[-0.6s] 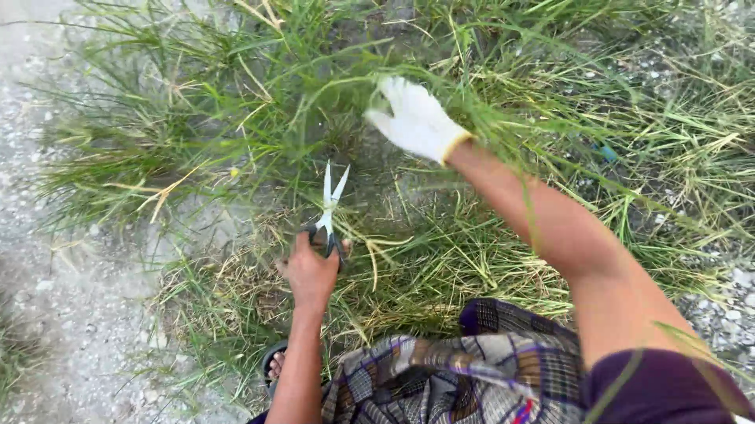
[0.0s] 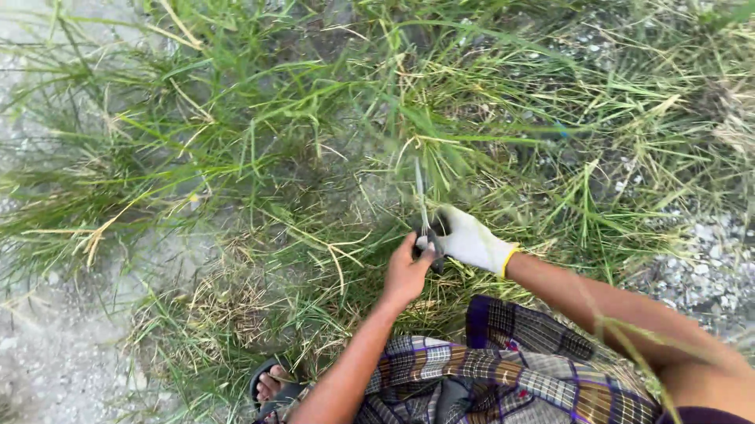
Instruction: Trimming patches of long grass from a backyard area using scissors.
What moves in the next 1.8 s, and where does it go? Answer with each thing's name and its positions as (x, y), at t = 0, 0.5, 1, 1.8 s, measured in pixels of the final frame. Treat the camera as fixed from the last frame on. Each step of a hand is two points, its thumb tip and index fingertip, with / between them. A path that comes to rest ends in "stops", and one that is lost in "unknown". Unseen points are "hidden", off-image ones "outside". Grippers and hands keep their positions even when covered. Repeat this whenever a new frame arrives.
black-handled scissors: (425, 226) (404, 225) (409, 229) (401, 230)
left hand: (432, 248)/(425, 236) (433, 261)/(385, 241) (422, 273)/(377, 235) (409, 274)/(365, 231)
right hand: (423, 246)/(433, 230) (417, 243)/(421, 222) (407, 230)/(404, 217) (408, 232)/(414, 215)

